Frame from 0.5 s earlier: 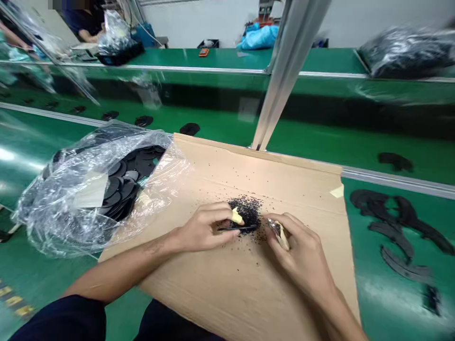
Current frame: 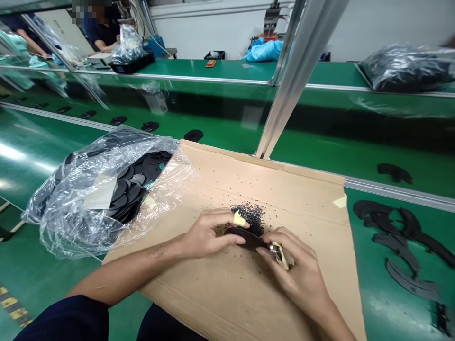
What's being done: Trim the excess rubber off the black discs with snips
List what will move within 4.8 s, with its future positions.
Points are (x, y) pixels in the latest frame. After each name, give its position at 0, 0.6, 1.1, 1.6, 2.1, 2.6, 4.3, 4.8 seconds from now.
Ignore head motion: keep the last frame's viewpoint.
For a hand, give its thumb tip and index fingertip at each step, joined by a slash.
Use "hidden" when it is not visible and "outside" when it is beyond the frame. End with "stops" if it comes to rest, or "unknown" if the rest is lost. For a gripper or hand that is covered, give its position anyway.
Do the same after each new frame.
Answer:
metal snips with yellow taped handles: (278, 254) (285, 248) (299, 244) (287, 249) (284, 248) (282, 247) (315, 239) (303, 240)
black rubber disc: (245, 239) (263, 254) (248, 130) (243, 138) (232, 133) stops
curved black rubber piece: (395, 172) (395, 172) (395, 172) (395, 172) (395, 172) (395, 172) (282, 205) (271, 216)
left hand: (247, 237)/(249, 227) (254, 235)/(246, 231) (239, 131)/(235, 132) (238, 140)/(236, 136) (201, 127)/(197, 121) (202, 121)/(199, 116) (287, 202)/(280, 197) (174, 169)/(173, 168)
right hand: (261, 243)/(260, 243) (263, 236)/(265, 246) (282, 231)/(277, 235) (274, 235)/(271, 237) unknown

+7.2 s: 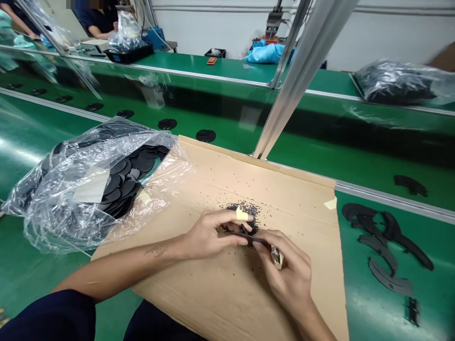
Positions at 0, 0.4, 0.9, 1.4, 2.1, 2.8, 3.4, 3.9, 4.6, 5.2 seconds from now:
metal snips with yellow taped handles: (277, 257) (275, 264) (272, 259) (281, 247) (259, 245) (260, 241) (267, 245) (266, 240) (257, 245) (257, 248)
black rubber disc: (238, 232) (241, 240) (239, 240) (230, 228) (235, 238) (243, 240) (244, 229) (241, 236) (240, 244) (239, 247)
curved black rubber piece: (247, 237) (245, 241) (243, 242) (240, 240) (237, 238) (244, 241) (244, 240) (244, 240) (241, 247) (240, 249)
left hand: (247, 242)/(254, 222) (248, 244)/(255, 229) (246, 246)/(251, 236) (242, 231)/(244, 221) (244, 246)/(248, 237) (245, 248)/(251, 236) (244, 228)/(242, 215) (235, 229)/(245, 228) (240, 237)/(247, 235) (238, 240)/(247, 238)
right hand: (257, 242)/(251, 239) (256, 246)/(252, 245) (254, 246)/(247, 242) (259, 235)/(254, 229) (255, 240)/(251, 236) (267, 235)/(261, 239) (256, 238)/(253, 222) (264, 236)/(257, 224) (259, 240)/(252, 229) (260, 239)/(254, 230)

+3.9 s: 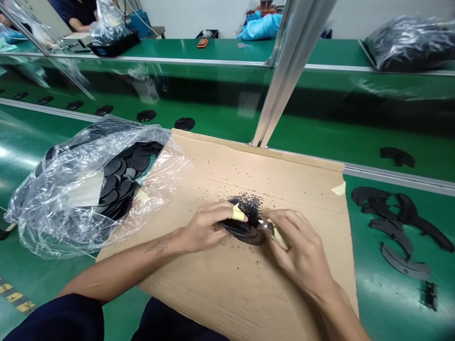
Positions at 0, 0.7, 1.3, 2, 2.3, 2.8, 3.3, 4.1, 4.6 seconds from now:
metal snips with yellow taped handles: (272, 231) (262, 237) (262, 240) (263, 240) (263, 242) (258, 229) (267, 249) (266, 236) (246, 241)
black rubber disc: (243, 230) (246, 240) (245, 244) (245, 244) (246, 244) (246, 232) (242, 233) (229, 131) (216, 124)
curved black rubber piece: (246, 234) (247, 242) (247, 246) (247, 245) (247, 246) hidden hidden (230, 131) (216, 124)
left hand: (238, 221)/(248, 220) (243, 230)/(251, 228) (241, 233)/(250, 231) (243, 237)/(250, 233) (243, 238)/(251, 233) (244, 232)/(249, 225) (246, 246)/(254, 228) (239, 115)/(235, 111) (343, 180)/(329, 179)
right hand: (270, 227)/(261, 215) (264, 232)/(256, 221) (265, 230)/(258, 222) (268, 230)/(258, 221) (270, 231)/(259, 222) (270, 227)/(259, 217) (273, 236)/(258, 233) (273, 231)/(264, 224) (253, 244)/(254, 239)

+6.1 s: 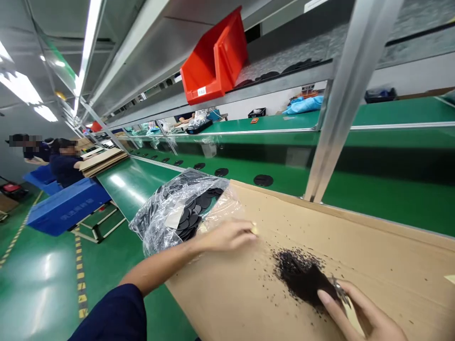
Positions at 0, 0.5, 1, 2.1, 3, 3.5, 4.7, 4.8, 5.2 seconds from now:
metal snips with yellow taped handles: (346, 305) (346, 303) (347, 302) (349, 308) (341, 309) (344, 314) (331, 315) (321, 320) (330, 331)
black rubber disc: hidden hidden (214, 195) (295, 271) (298, 285) (294, 281) (294, 286) (291, 293) (292, 296)
curved black rubber piece: (311, 284) (311, 280) (311, 276) (307, 298) (316, 320) (316, 316) (304, 307) (298, 314) (303, 324)
left hand: (253, 235)/(251, 237) (228, 194)/(229, 186) (215, 203)/(215, 197) (286, 278)/(293, 260) (288, 276)/(296, 263) (286, 272)/(287, 256) (295, 291)/(297, 283) (298, 298)/(300, 288) (301, 305)/(307, 290)

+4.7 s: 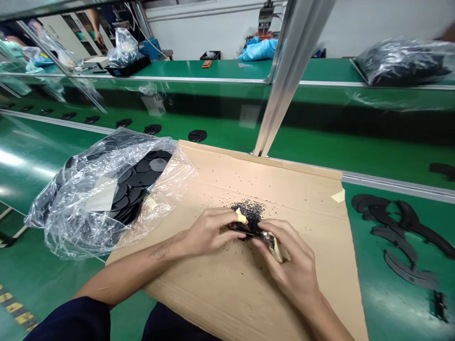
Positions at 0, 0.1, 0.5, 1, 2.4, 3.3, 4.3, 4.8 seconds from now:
metal snips with yellow taped handles: (272, 244) (264, 249) (270, 256) (265, 253) (267, 235) (255, 258) (263, 242) (263, 245)
black rubber disc: (245, 230) (243, 236) (243, 239) (240, 243) (237, 230) (244, 236) (248, 243) (247, 244)
curved black rubber piece: (251, 233) (247, 238) (247, 241) (244, 244) (239, 231) hidden (249, 245) (249, 246)
left hand: (247, 234)/(248, 226) (248, 239)/(250, 230) (250, 246)/(256, 233) (248, 245)/(253, 235) (243, 237)/(252, 229) (235, 227)/(247, 229) (240, 237)/(250, 235) (238, 236)/(249, 235)
right hand: (256, 239)/(255, 227) (256, 241)/(251, 236) (255, 246)/(250, 243) (254, 243)/(248, 240) (272, 230)/(262, 226) (260, 243)/(248, 241) (265, 236)/(255, 226) (271, 238)/(258, 229)

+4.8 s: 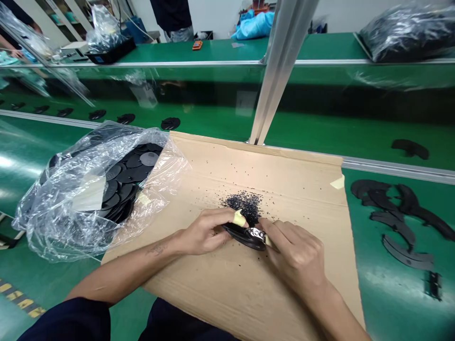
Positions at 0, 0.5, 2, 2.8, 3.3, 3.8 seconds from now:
metal snips with yellow taped handles: (261, 236) (261, 226) (263, 236) (246, 240) (239, 244) hidden
black rubber disc: (245, 236) (246, 229) (224, 131) (214, 132) (208, 132) (208, 132)
curved black rubber piece: (246, 238) (247, 231) (225, 131) (215, 132) (208, 132) (208, 132)
curved black rubber piece: (410, 148) (410, 148) (410, 148) (410, 148) (410, 148) (401, 157)
left hand: (235, 229)/(247, 226) (238, 226)/(249, 221) (231, 124)/(229, 119) (246, 132)/(239, 140) (376, 171)/(370, 166) (396, 169)/(391, 160)
right hand: (270, 228)/(256, 220) (271, 224)/(256, 213) (273, 231)/(260, 224) (256, 240)/(250, 239) (250, 246)/(250, 243) (246, 232)/(236, 230)

